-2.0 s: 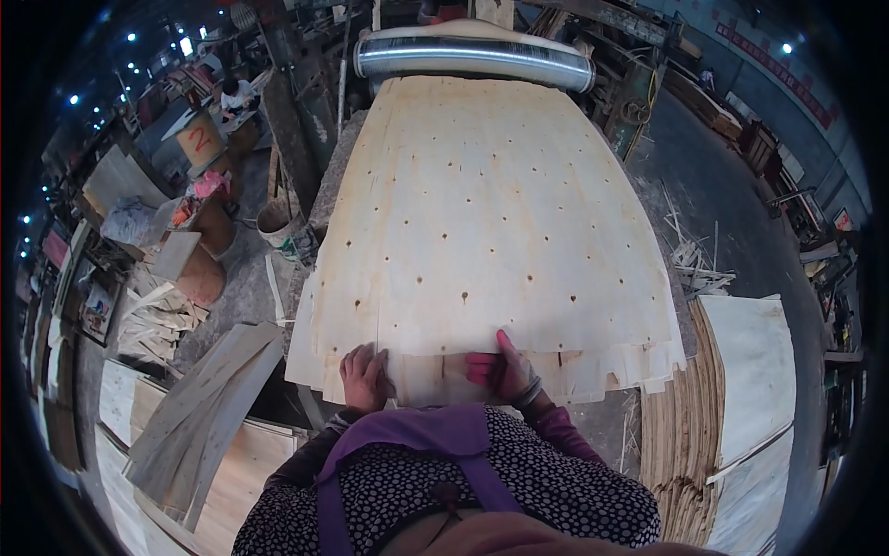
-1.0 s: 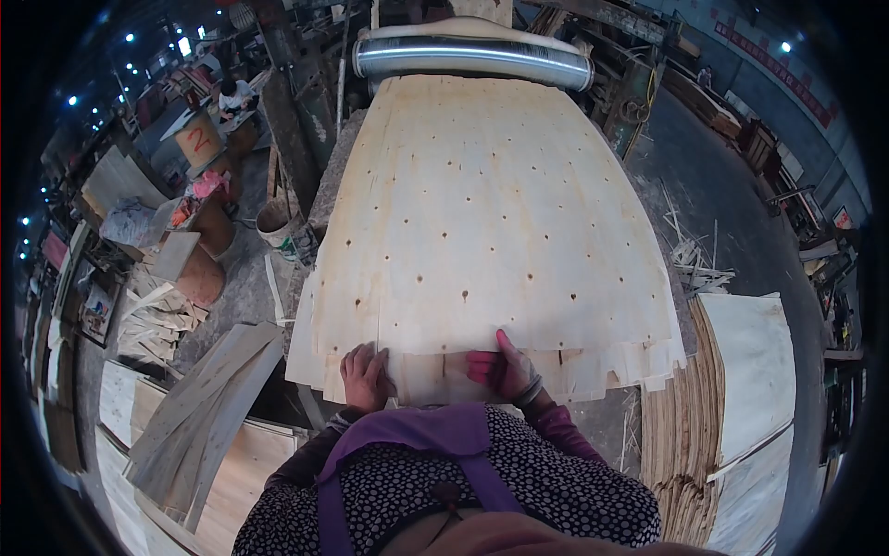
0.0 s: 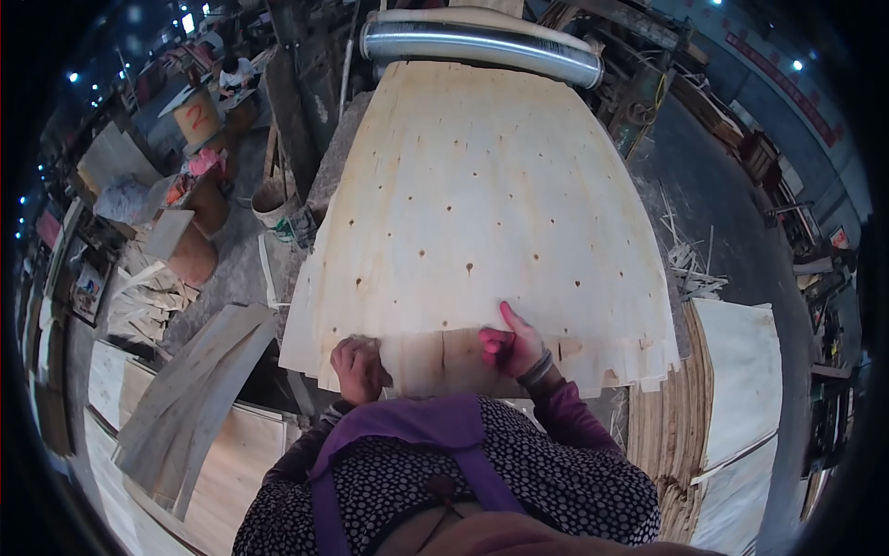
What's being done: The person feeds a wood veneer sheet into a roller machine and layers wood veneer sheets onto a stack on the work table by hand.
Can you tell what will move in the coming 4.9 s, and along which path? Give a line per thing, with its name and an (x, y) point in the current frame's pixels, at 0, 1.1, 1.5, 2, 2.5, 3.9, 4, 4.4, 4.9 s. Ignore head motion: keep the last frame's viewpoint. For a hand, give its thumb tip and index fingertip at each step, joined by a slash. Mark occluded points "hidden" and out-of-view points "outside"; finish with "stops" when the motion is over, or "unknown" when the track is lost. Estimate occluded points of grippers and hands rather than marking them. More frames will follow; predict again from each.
pale veneer sheet with many knot holes: (483, 183) (476, 144) (470, 107) (470, 107) hidden hidden hidden hidden hidden
cracked grey-streaked veneer sheet: (451, 364) (451, 364) (467, 256) (467, 251) (463, 215) (486, 134) (473, 125) (479, 129) hidden
white veneer sheet with torn notches: hidden hidden hidden hidden hidden (480, 247) (480, 247) (460, 231) (460, 247)
left hand: (374, 362)/(372, 349) (386, 379)/(385, 360) (380, 361)/(377, 339) (385, 346)/(379, 334) (385, 300)/(380, 290) (366, 276)/(364, 263) (353, 283)/(351, 272) (399, 344)/(397, 332) (433, 339)/(436, 351)
right hand: (512, 306)/(487, 320) (490, 204)/(479, 205) (504, 252)/(486, 252) (456, 352)/(436, 364) (423, 318)/(415, 314) (545, 211)/(539, 214) (538, 194)/(531, 197) (528, 244)/(511, 246) (551, 379)/(526, 407)

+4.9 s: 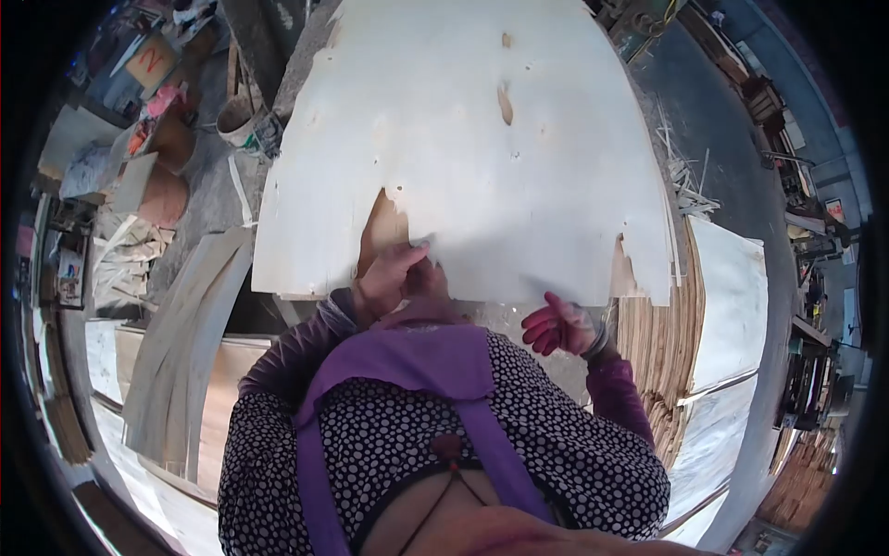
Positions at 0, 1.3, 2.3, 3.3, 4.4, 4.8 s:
white veneer sheet with torn notches: (465, 139) (450, 4) outside hidden hidden hidden
tan veneer sheet with dark streaks: hidden (447, 162) (448, 111) (451, 5) hidden hidden
smooth white veneer sheet: hidden hidden hidden (430, 170) (426, 99) (443, 33)
left hand: (424, 248)/(428, 262) (304, 237)/(289, 219) (247, 213)/(240, 195) (289, 253)/(278, 237) (254, 239)/(254, 222) (274, 232)/(271, 218)
right hand: (557, 293)/(529, 322) (514, 85)/(501, 86) (538, 271)/(498, 288) (476, 114)/(466, 114) (514, 271)/(484, 296) (513, 135)/(495, 153)

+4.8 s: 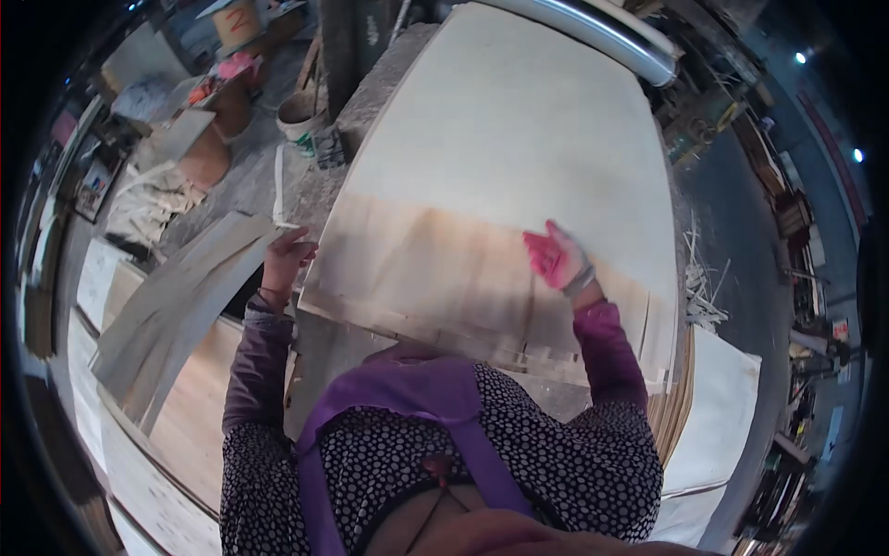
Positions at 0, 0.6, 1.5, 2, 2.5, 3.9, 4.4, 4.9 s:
smooth white veneer sheet: (521, 118) (534, 67) hidden hidden hidden hidden hidden hidden
beige veneer sheet with pale bands: (479, 278) (495, 218) (515, 172) (521, 116) (542, 76) hidden hidden hidden
beige veneer sheet with white stripe: hidden hidden hidden (474, 269) (488, 216) (510, 190) (516, 114) (549, 81)
white veneer sheet with orange knot: hidden hidden hidden hidden hidden hidden (485, 256) (513, 210)
left hand: (308, 245)/(309, 230) (330, 260)/(326, 248) (310, 234)/(316, 226) (306, 256)/(310, 243) (329, 266)/(319, 248) (286, 236)/(293, 223) (317, 255)/(314, 244) (315, 241)/(313, 225)
right hand: (552, 224)/(531, 235) (520, 242)/(501, 240) (558, 313)/(519, 323) (557, 206)/(537, 212) (529, 229)/(513, 220) (555, 306)/(527, 310) (575, 183)/(562, 186) (505, 308)/(472, 319)

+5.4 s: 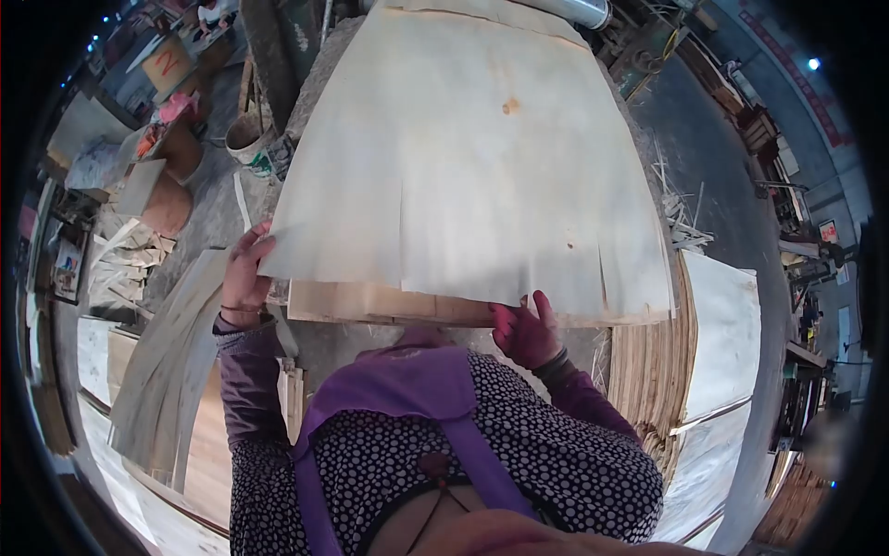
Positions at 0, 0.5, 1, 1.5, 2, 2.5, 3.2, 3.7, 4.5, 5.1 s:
white veneer sheet with orange knot: (475, 146) (490, 109) (479, 69) (484, 30) (484, 30) hidden hidden hidden hidden hidden
tan veneer sheet with dark knots and splits: hidden (460, 289) (460, 289) (465, 166) (463, 157) (481, 109) (475, 29) (475, 29) hidden hidden
pinkish veneer sheet with cream stripe: hidden hidden hidden hidden hidden (455, 287) (462, 196) (465, 167) (477, 89) (470, 45)
cream veneer sheet with one brown knot: hidden hidden hidden hidden hidden hidden hidden hidden (465, 257) (457, 192)
left hand: (271, 241)/(273, 223) (286, 263)/(286, 246) (293, 263)/(288, 254) (286, 254)/(285, 233) (263, 232)/(265, 210) (253, 251)/(262, 238) (314, 280)/(307, 272) (296, 251)/(291, 238) (290, 254)/(294, 249) (312, 275)/(298, 263)
right hand: (538, 295)/(500, 302) (535, 259)/(520, 265) (521, 127)/(515, 126) (499, 256)/(469, 263) (542, 304)/(496, 315) (544, 238)/(527, 256) (497, 142)/(476, 143) (513, 316)/(481, 340) (542, 187)/(530, 194) (515, 153)/(503, 150)

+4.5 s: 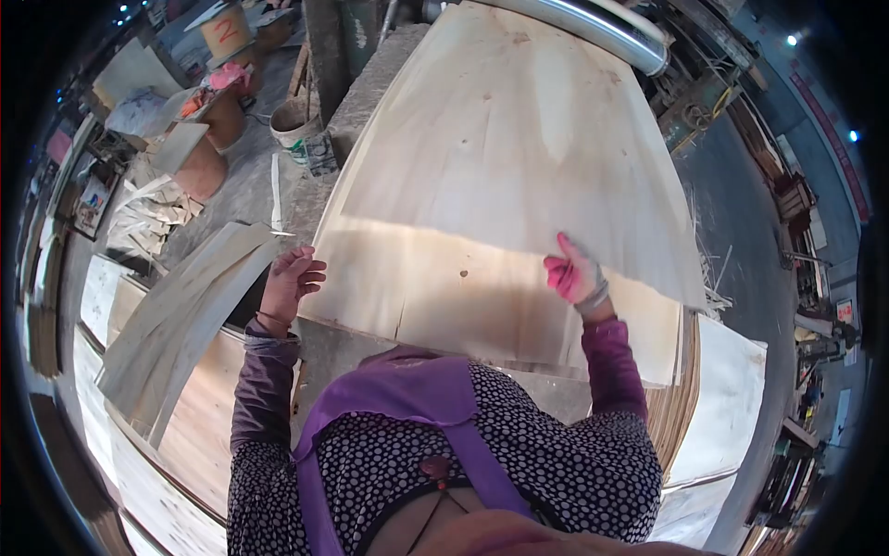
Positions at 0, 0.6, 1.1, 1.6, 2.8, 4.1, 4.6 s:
pinkish veneer sheet with cream stripe: (521, 125) (523, 76) (523, 76) hidden hidden hidden hidden
cream veneer sheet with one brown knot: (479, 292) (485, 223) (497, 204) (502, 184) (529, 165) stops
left hand: (307, 257)/(312, 252) (326, 278)/(315, 263) (300, 252)/(304, 237) (290, 257)/(294, 243) (329, 274)/(329, 271) stops
right hand: (568, 237)/(556, 241) (549, 194)/(538, 190) (503, 362)/(471, 376) (535, 332)/(503, 338) (534, 311)/(513, 323) stops

